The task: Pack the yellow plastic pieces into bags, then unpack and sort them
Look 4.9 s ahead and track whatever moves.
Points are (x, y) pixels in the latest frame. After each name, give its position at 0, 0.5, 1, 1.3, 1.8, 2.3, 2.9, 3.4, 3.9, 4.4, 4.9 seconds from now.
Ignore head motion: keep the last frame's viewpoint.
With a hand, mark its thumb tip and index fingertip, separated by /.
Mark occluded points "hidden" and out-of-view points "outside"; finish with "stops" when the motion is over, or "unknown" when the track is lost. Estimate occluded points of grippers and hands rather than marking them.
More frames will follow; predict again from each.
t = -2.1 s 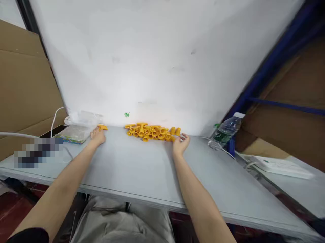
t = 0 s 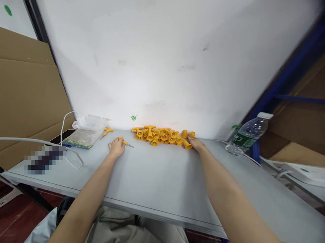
yellow T-handle corkscrew screw: (125, 143) (125, 143) (128, 144) (129, 142) (133, 139) (134, 139) (135, 140) (134, 139) (135, 139) (140, 133) (140, 139)
yellow plastic corkscrew sleeve: (192, 135) (197, 141) (203, 138) (187, 132) (150, 137) (152, 136) (153, 136) (154, 136) (152, 139) (153, 134) (153, 141)
left hand: (122, 144)/(124, 140) (122, 144)/(124, 141) (124, 145)/(125, 142) (126, 144)/(127, 141) (130, 142)/(132, 137) (131, 141)/(132, 137) (132, 143)/(134, 138) (131, 142)/(133, 137) (132, 142)/(134, 138) (137, 136)/(139, 131) (137, 141)/(139, 136)
right hand: (189, 136)/(187, 137) (193, 142)/(190, 144) (198, 141)/(200, 138) (183, 136)/(190, 132) (153, 142)/(152, 135) (156, 140)/(154, 134) (158, 140)/(155, 133) (160, 140)/(155, 133) (158, 141)/(153, 134) (158, 133)/(156, 134) (159, 134)/(160, 146)

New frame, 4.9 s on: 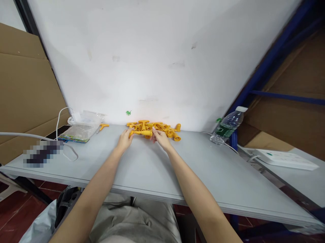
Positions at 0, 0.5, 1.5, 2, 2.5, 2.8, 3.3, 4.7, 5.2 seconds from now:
right hand: (152, 127)/(152, 137) (152, 126)/(152, 138) (150, 126)/(153, 136) (149, 130)/(148, 125) (149, 130)/(148, 127) (148, 130)/(148, 128) (149, 127)/(151, 134) (179, 120)/(177, 120) (176, 125)/(176, 127)

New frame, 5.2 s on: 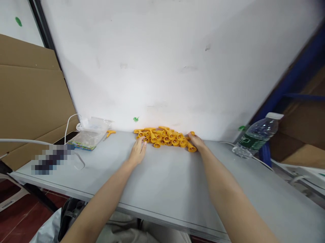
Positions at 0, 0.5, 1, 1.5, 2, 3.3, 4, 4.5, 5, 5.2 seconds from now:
yellow T-handle corkscrew screw: (110, 133) (110, 133) (110, 133) (110, 132) (115, 136) (133, 145) (138, 145) stops
yellow plastic corkscrew sleeve: (191, 134) (199, 139) (210, 144) (189, 133) (183, 132) (151, 146) (152, 145) (153, 145) (154, 146) (155, 146)
left hand: (145, 142)/(146, 137) (145, 142)/(146, 138) (144, 143)/(145, 139) (114, 140)/(112, 136) (121, 141)/(121, 142) (127, 147)/(130, 143) (136, 146)/(138, 141) (137, 145)/(139, 139) stops

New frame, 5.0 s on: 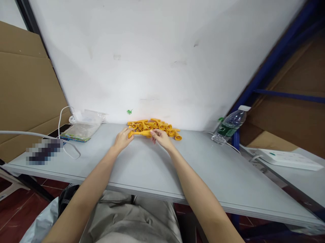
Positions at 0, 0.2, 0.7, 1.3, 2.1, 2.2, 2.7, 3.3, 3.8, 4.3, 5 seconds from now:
yellow T-handle corkscrew screw: (134, 134) (134, 133) (134, 133) (134, 132) (134, 133) (134, 133) (135, 133) (160, 113) (155, 117) hidden hidden
yellow plastic corkscrew sleeve: (146, 133) (147, 132) (146, 133) (146, 131) (146, 131) (146, 131) (146, 132) (167, 121) (161, 122) hidden hidden
left hand: (131, 135)/(134, 130) (132, 135)/(134, 129) (132, 135)/(134, 130) (132, 134)/(134, 129) (135, 134)/(134, 130) (135, 134)/(134, 130) (136, 135)/(135, 130) (135, 134)/(133, 123) (136, 135)/(135, 127) (130, 126)/(130, 123) (138, 124)/(140, 124)
right hand: (149, 131)/(150, 135) (151, 126)/(154, 137) (149, 130)/(152, 137) (148, 133)/(147, 126) (148, 133)/(147, 127) (148, 133)/(147, 127) (148, 132)/(147, 129) (165, 124)/(170, 121) (161, 125)/(160, 119) (158, 128)/(161, 117) (162, 129)/(165, 120)

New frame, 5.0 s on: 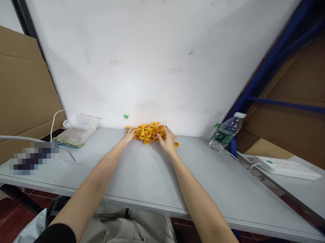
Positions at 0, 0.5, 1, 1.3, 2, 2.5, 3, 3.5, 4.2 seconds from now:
pile of yellow plastic corkscrews: (150, 132) (151, 132) (152, 133) (151, 133) (157, 134) stops
assembled yellow plastic corkscrew: hidden hidden hidden hidden (132, 128) (133, 126) (134, 132) (134, 135) (137, 137)
right hand: (158, 134)/(162, 125) (160, 134)/(163, 126) (165, 135)/(165, 128) (165, 134)/(166, 126) (128, 130)/(125, 130) (129, 132)/(129, 131) (129, 135)/(131, 134) (130, 137)/(131, 136) (137, 139)/(136, 137)

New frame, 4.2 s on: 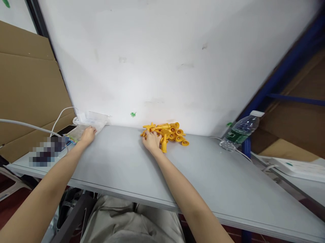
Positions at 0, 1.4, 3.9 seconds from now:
assembled yellow plastic corkscrew: (145, 135) (131, 146) (118, 139)
clear plastic bag with colorful header: (84, 133) (106, 132) (117, 135)
left hand: (95, 131)/(96, 132) (123, 142)/(121, 142) unknown
right hand: (145, 137)/(144, 135) (136, 150)/(137, 145) (120, 144)/(119, 141)

